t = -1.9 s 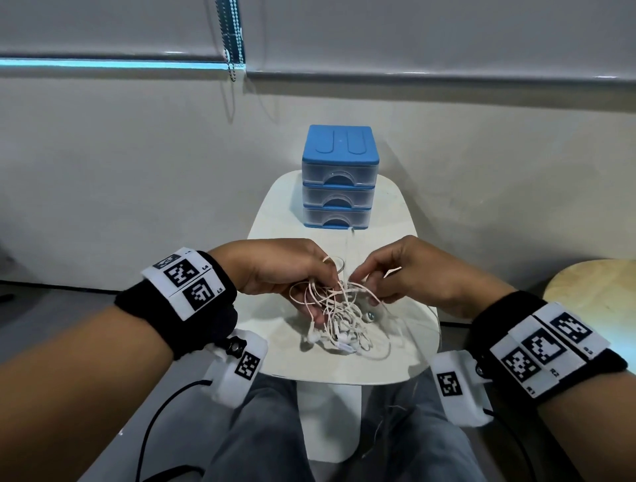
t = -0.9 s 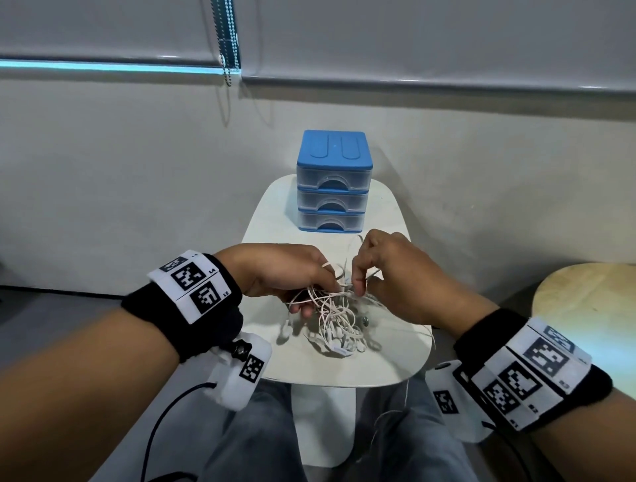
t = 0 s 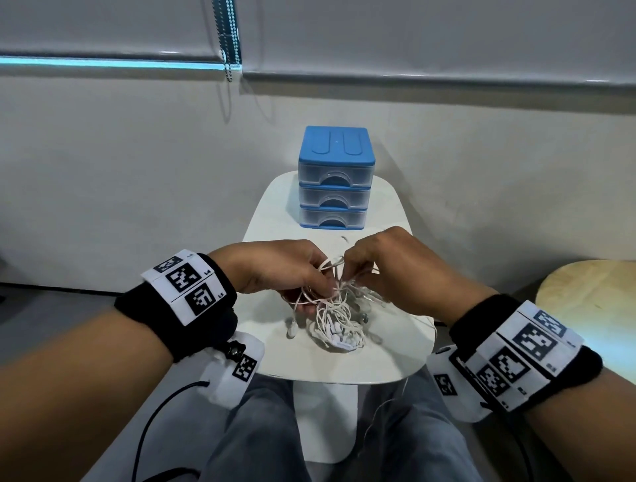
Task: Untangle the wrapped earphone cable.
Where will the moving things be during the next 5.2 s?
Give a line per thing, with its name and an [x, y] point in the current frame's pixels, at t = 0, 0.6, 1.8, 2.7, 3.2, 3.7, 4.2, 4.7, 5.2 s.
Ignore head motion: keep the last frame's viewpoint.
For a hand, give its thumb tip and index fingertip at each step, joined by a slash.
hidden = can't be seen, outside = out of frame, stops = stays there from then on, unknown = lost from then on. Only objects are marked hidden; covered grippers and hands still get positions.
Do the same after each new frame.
tangled bundle of white earphones: [335, 316] [341, 301] [336, 303] [330, 305] [329, 304] [327, 303] [329, 296] stops
left hand: [329, 294]/[331, 296] [343, 268]/[343, 272] [344, 260]/[341, 265] [355, 239]/[343, 219] [347, 254]/[343, 258] [337, 235]/[334, 243] [335, 208]/[328, 204] [348, 186]/[357, 206] [328, 161]/[345, 163]
right hand: [359, 279]/[343, 283] [371, 261]/[361, 258] [372, 269]/[361, 258] [350, 283]/[342, 254] [364, 272]/[355, 252] [343, 265]/[357, 264] [364, 237]/[374, 258] [358, 184]/[355, 150] [345, 244]/[351, 249]

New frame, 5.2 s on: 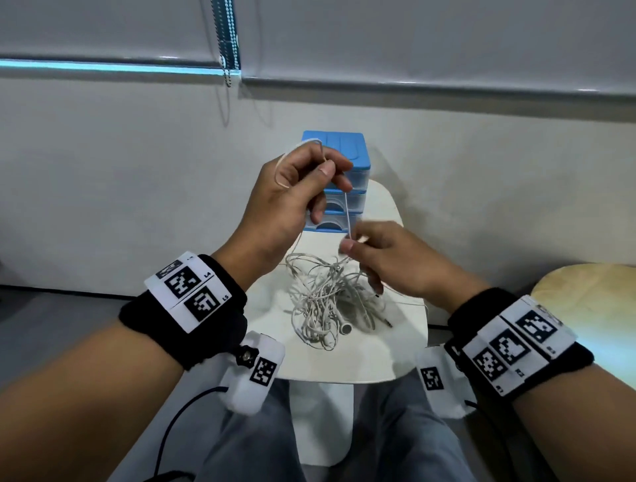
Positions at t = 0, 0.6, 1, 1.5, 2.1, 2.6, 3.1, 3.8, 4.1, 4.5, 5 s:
tangled bundle of white earphones: [323, 298] [322, 304] [317, 299] [319, 299] [320, 298] [319, 296] [320, 296] [338, 295] [354, 308] [341, 284] [313, 293]
left hand: [324, 166]/[341, 167] [354, 249]/[350, 259] [332, 159]/[344, 184] [320, 187]/[334, 190] [305, 167]/[313, 192] [346, 187]/[345, 207] [335, 216]/[338, 230] [314, 275]/[355, 261] [338, 306]/[361, 290] [332, 281]/[322, 281] [302, 271]/[288, 281]
right hand: [340, 246]/[346, 251] [392, 115]/[386, 127] [336, 240]/[338, 236] [412, 138]/[389, 163] [464, 238]/[460, 236] [333, 200]/[333, 201] [373, 185]/[368, 188] [427, 175]/[415, 194] [394, 200]/[389, 216] [376, 191]/[378, 214] [397, 226]/[395, 246]

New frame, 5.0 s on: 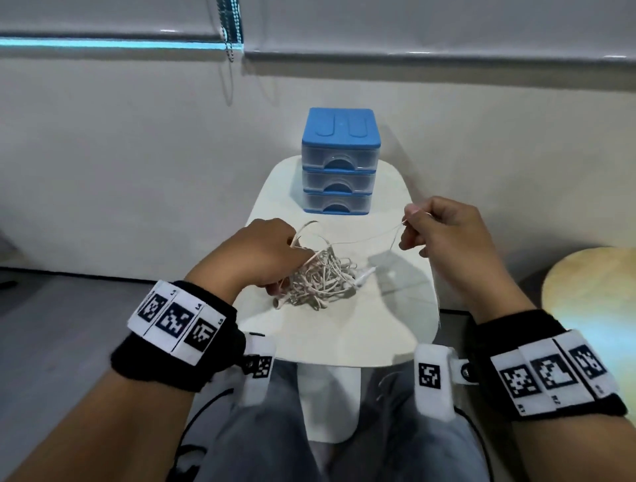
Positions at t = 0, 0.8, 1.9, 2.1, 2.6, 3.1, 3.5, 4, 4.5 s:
tangled bundle of white earphones: [320, 276] [327, 284] [317, 280] [321, 282] [343, 275] [351, 289] [345, 298] [344, 303] [341, 298]
left hand: [308, 253]/[295, 264] [336, 270]/[338, 261] [329, 243]/[339, 241] [334, 253]/[353, 245] [329, 251]/[337, 262] [376, 254]/[370, 254] [369, 272]/[355, 269] [358, 285]/[351, 278] [352, 269]/[348, 279]
right hand: [408, 207]/[406, 228] [440, 108]/[442, 136] [362, 275]/[375, 283] [380, 250]/[384, 261] [430, 171]/[435, 183] [398, 188]/[397, 200] [376, 229]/[385, 219] [379, 266]/[380, 268] [376, 264]/[373, 268]

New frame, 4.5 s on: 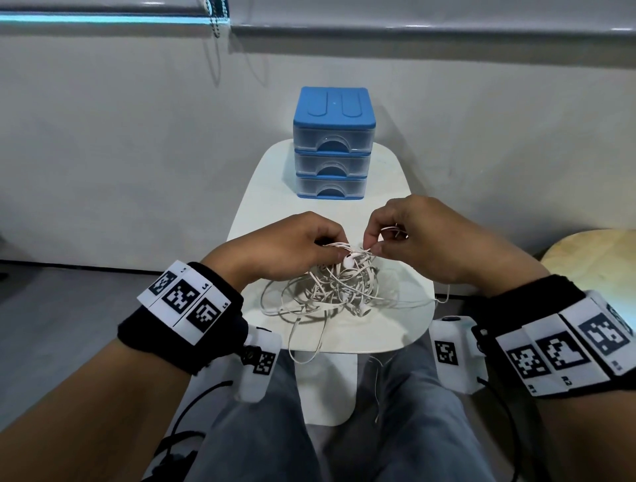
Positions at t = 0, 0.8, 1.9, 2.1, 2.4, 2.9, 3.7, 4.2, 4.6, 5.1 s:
tangled bundle of white earphones: [336, 283] [334, 283] [339, 276] [336, 274] [335, 275] [325, 267] [309, 262] [317, 256] [343, 270] [315, 249]
left hand: [346, 254]/[343, 265] [338, 260]/[339, 265] [348, 263]/[347, 258] [346, 253]/[344, 256] [348, 241]/[341, 250] [326, 237]/[322, 247] [313, 216]/[310, 227] [307, 200]/[302, 200] [374, 251]/[376, 240] [332, 225]/[320, 226]
right hand: [371, 248]/[368, 252] [353, 241]/[352, 247] [358, 221]/[357, 227] [371, 223]/[369, 232] [367, 224]/[365, 238] [411, 191]/[401, 197] [320, 283]/[337, 282] [369, 183]/[370, 195] [374, 129]/[376, 142] [401, 135]/[425, 140]

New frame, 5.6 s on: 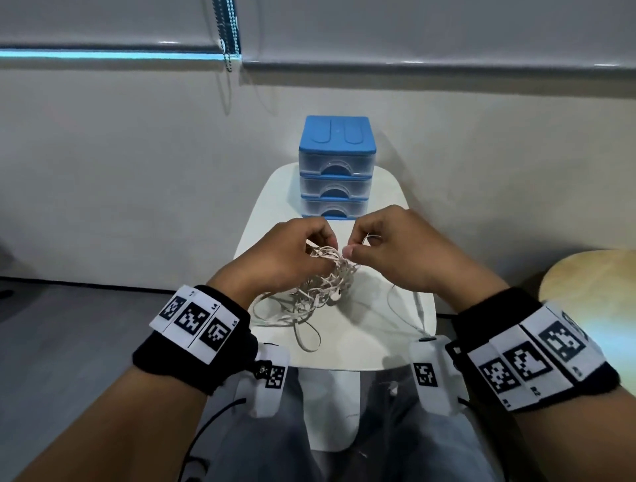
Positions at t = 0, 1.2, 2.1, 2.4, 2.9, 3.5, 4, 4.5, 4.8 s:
tangled bundle of white earphones: [320, 283] [353, 260] [341, 268] [342, 267] [345, 268] [354, 295] [354, 297] [353, 303] [351, 308]
left hand: [334, 265]/[335, 254] [377, 276]/[357, 249] [339, 246]/[349, 244] [325, 249]/[333, 249] [336, 263]/[337, 254] [351, 290]/[369, 269] [349, 278]/[356, 259] [348, 277]/[368, 280] [345, 286]/[364, 288]
right hand: [340, 252]/[354, 259] [383, 216]/[378, 222] [363, 234]/[361, 244] [364, 233]/[363, 244] [373, 235]/[371, 245] [367, 265]/[366, 271] [386, 272]/[383, 281] [371, 278]/[371, 289] [369, 287]/[371, 300]

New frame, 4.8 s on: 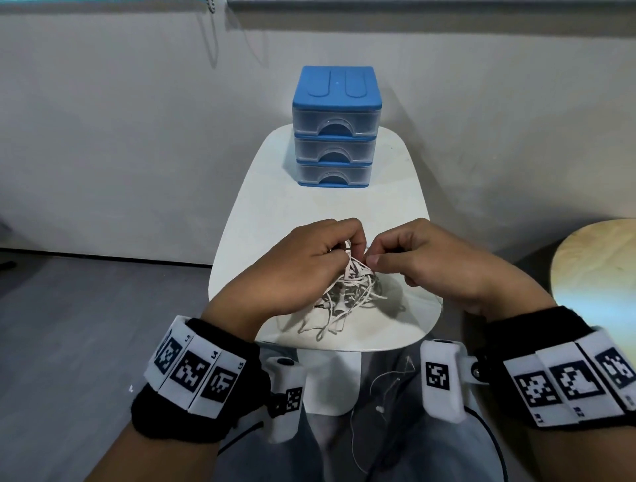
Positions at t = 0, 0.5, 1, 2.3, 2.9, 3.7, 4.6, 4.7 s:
tangled bundle of white earphones: [348, 286] [345, 293] [344, 294] [333, 283] [322, 279] stops
single pair of white earphones: hidden hidden hidden [398, 225] [394, 172] [324, 220] [339, 173] [339, 172]
left hand: [341, 262]/[363, 264] [356, 287]/[362, 272] [347, 272]/[345, 272] [325, 253]/[341, 237] [409, 194]/[419, 234] [272, 91]/[305, 139] [357, 221]/[328, 149] [359, 217]/[335, 162]
right hand: [369, 262]/[370, 276] [362, 250]/[370, 273] [358, 265]/[361, 274] [379, 217]/[376, 223] [360, 135]/[354, 139] [356, 229]/[366, 262] [357, 122]/[354, 171] [355, 120]/[357, 170]

